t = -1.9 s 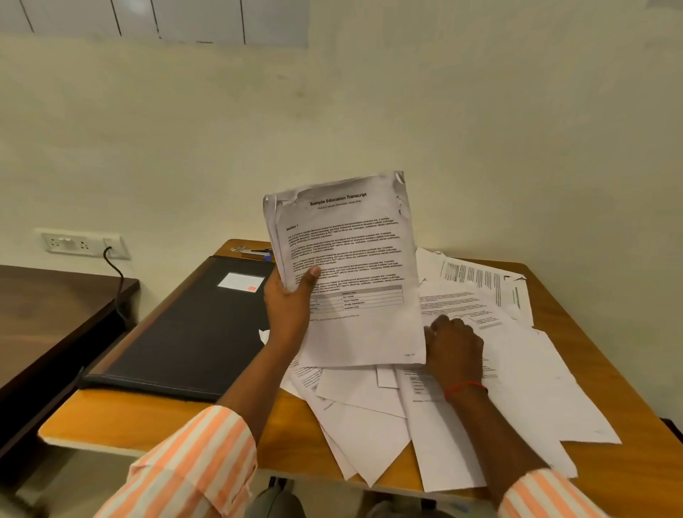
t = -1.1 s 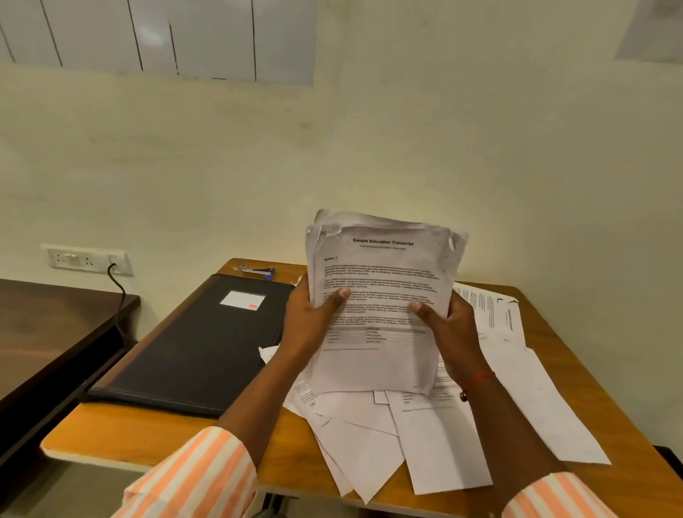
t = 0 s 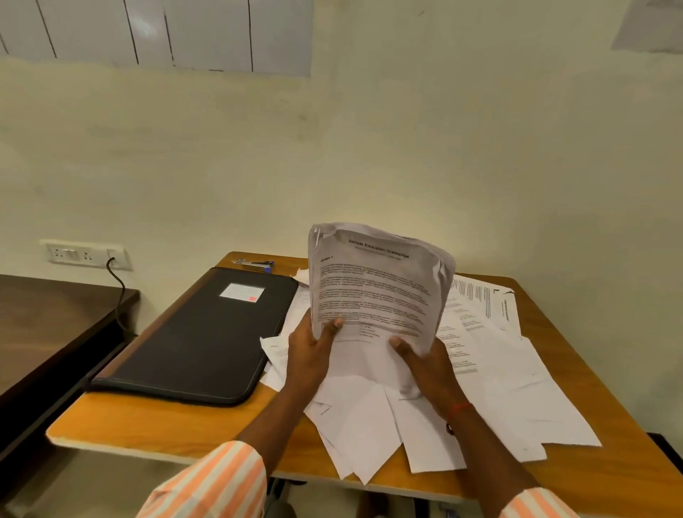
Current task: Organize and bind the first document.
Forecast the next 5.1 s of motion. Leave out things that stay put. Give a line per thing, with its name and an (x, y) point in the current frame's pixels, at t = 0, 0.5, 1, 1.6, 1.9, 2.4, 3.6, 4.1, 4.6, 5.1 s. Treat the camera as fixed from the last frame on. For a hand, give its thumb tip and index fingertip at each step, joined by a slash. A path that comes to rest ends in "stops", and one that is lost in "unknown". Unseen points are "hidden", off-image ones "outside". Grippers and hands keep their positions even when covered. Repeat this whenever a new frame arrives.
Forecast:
education transcript paper stack: (374, 310) (374, 305) (386, 305) (386, 316) (388, 316) (395, 315) (392, 313) (386, 301) (388, 304) (372, 337)
left hand: (337, 316)/(330, 305) (349, 336)/(338, 327) (350, 333)/(342, 318) (337, 226)/(340, 233) (337, 223)/(340, 241) (340, 225)/(348, 230) (356, 328)/(354, 318) (356, 332)/(349, 325) (334, 382)/(335, 379) (330, 271)/(331, 281)
right hand: (392, 339)/(403, 323) (392, 352)/(404, 332) (455, 251)/(448, 257) (457, 238)/(446, 244) (466, 240)/(451, 243) (468, 240)/(454, 235) (418, 348)/(419, 333) (428, 382)/(424, 372) (425, 387)/(421, 368) (425, 424)/(415, 403)

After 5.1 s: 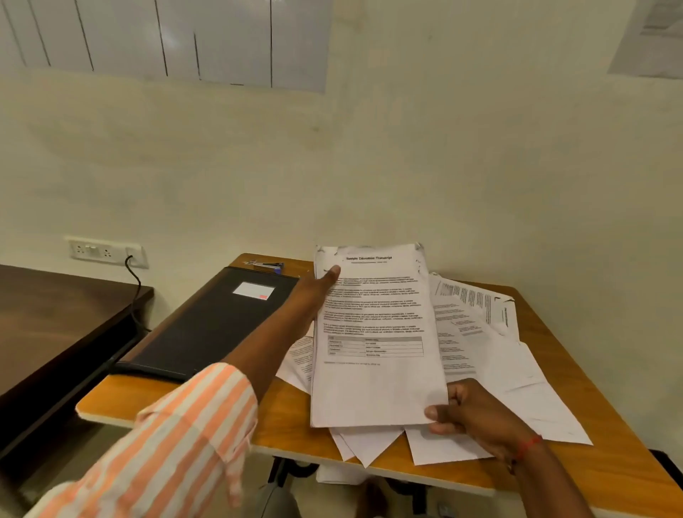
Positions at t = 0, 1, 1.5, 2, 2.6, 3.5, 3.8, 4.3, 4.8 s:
education transcript paper stack: (376, 331) (383, 377) (350, 364) (302, 349) stops
small blue and silver stapler: (268, 266) (268, 266) (268, 266) (268, 266) (269, 266) (281, 272) (280, 271) (278, 277) (278, 280)
left hand: (339, 268)/(339, 279) (349, 290)/(349, 291) (322, 288)/(321, 285) (274, 284)/(271, 285) (268, 290)/(269, 289) (273, 285)/(275, 285) stops
right hand: (423, 412)/(414, 394) (437, 293)/(426, 298) (404, 290)/(396, 295) (316, 274)/(318, 279) (273, 272)/(279, 265) (283, 277)/(273, 269) (281, 282)/(271, 270) (276, 288)/(268, 278) (278, 289)/(273, 281)

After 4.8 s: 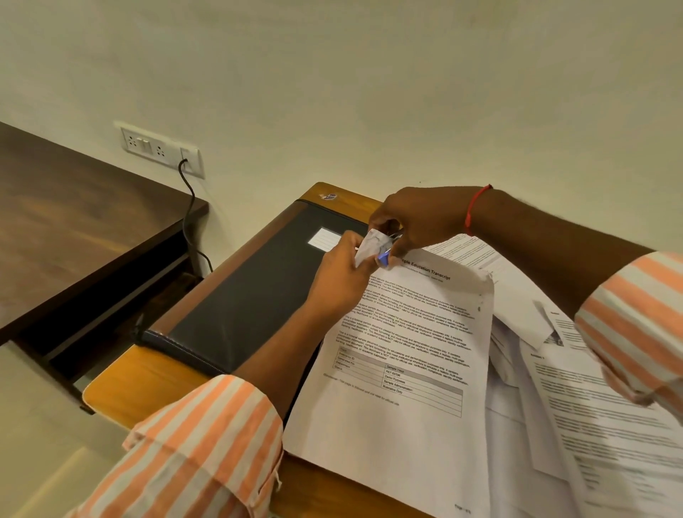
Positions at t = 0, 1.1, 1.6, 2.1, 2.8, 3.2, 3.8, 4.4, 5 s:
education transcript paper stack: (403, 361) (403, 369) (404, 360) (402, 355) (388, 341) (389, 345) (384, 327) (379, 290) (314, 289)
small blue and silver stapler: (388, 248) (392, 253) (399, 254) (478, 282) (412, 230) (365, 207) stops
left hand: (382, 253)/(370, 246) (388, 266)/(373, 251) (376, 264)/(373, 246) (376, 274)/(376, 257) (369, 264)/(362, 254) (365, 262)/(364, 254) (361, 249)/(350, 239) (330, 251)/(319, 256) (250, 271)/(250, 248)
right hand: (383, 260)/(374, 243) (387, 260)/(388, 254) (391, 266)/(385, 251) (477, 293)/(471, 273) (415, 242)/(417, 226) (368, 208)/(369, 200) (397, 216)/(397, 214) (422, 282)/(419, 269) (367, 307)/(369, 298)

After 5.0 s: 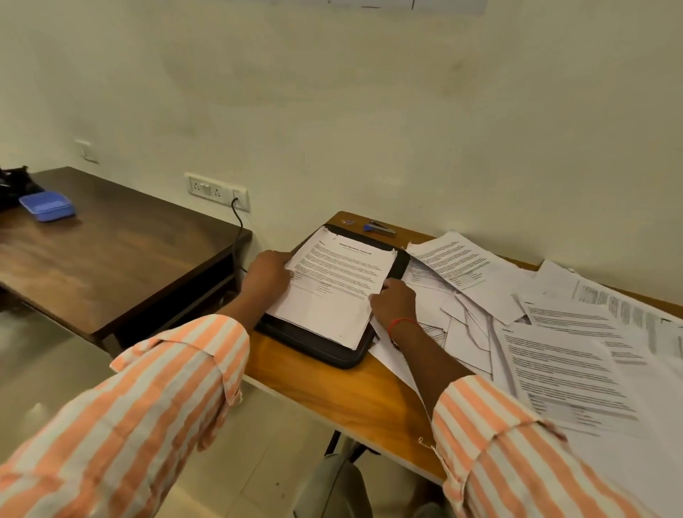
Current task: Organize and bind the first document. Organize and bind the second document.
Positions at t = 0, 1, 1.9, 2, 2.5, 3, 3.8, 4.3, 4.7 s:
printed sheet with text and table: (571, 401) (571, 401) (543, 394) (542, 392) (531, 394) (592, 472) stops
printed section 2 sheet: (472, 273) (472, 273) (472, 273) (472, 273) (473, 263) (459, 209) (542, 309) (532, 321) (496, 372)
left hand: (291, 271)/(291, 256) (524, 335)/(490, 321) (478, 282)/(469, 280) (474, 286)/(460, 279) (467, 266)/(448, 260) (457, 268)/(465, 250) (465, 298)/(482, 290) (467, 284)/(478, 283) (526, 345)/(500, 308)
right hand: (375, 296)/(376, 290) (563, 341)/(588, 345) (572, 331)/(582, 331) (567, 333)/(582, 327) (551, 335)/(576, 319) (542, 340)/(565, 321) (603, 307)/(599, 294) (577, 320)/(582, 302) (577, 334)/(605, 338)

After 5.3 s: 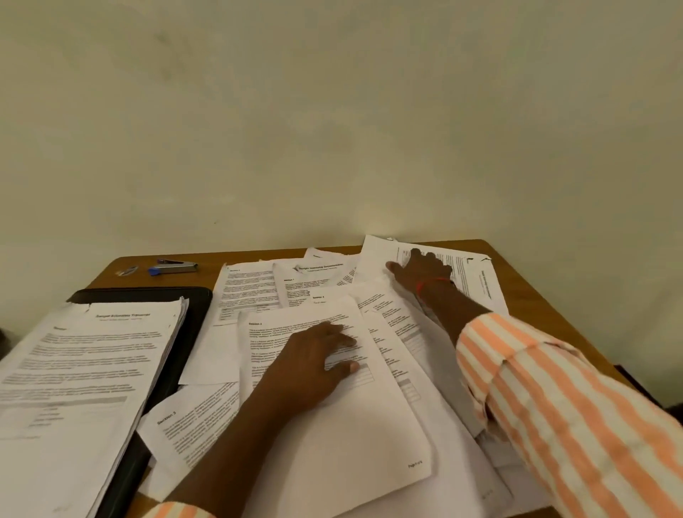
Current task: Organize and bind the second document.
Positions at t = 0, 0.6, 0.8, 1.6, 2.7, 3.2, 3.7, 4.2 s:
printed section 2 sheet: (331, 401) (331, 401) (331, 401) (331, 401) (394, 429) (386, 350) (380, 280) (377, 371)
internship documentation title sheet: (438, 272) (384, 231) (383, 194) (286, 369) (264, 431) (276, 424) (270, 416) (267, 395)
left hand: (358, 361)/(353, 339) (357, 353)/(353, 332) (342, 328)/(342, 315) (291, 319)/(291, 299) (265, 342)/(266, 335) (274, 341)/(276, 332) (283, 327)/(281, 313) (272, 315)/(238, 286)
right hand: (388, 264)/(413, 261) (387, 233)/(389, 217) (379, 192)/(374, 176) (362, 289)/(386, 259) (361, 348)/(371, 336) (393, 300)/(395, 307) (416, 285)/(422, 288) (368, 305)/(362, 306)

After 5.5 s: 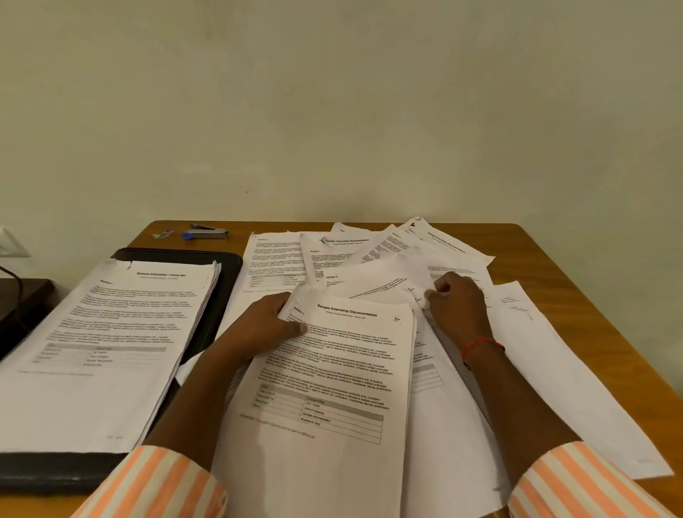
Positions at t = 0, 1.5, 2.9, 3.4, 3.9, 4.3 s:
printed section 2 sheet: (326, 401) (334, 368) (297, 335) (331, 334) (322, 263) (336, 263)
internship documentation title sheet: (326, 397) (278, 292) (295, 319) (329, 327) (321, 263) (334, 262)
printed section 3 sheet: (411, 304) (357, 333) (388, 285) (347, 316) (338, 257) (337, 262)
left hand: (310, 325)/(308, 304) (295, 277)/(290, 264) (263, 257)/(260, 258) (265, 263)/(260, 259) (278, 235)/(247, 216) (303, 257)/(277, 237)
right hand: (430, 292)/(434, 294) (412, 272)/(411, 276) (418, 273)/(419, 260) (407, 268)/(382, 275) (381, 288)/(385, 263) (381, 296)/(381, 275)

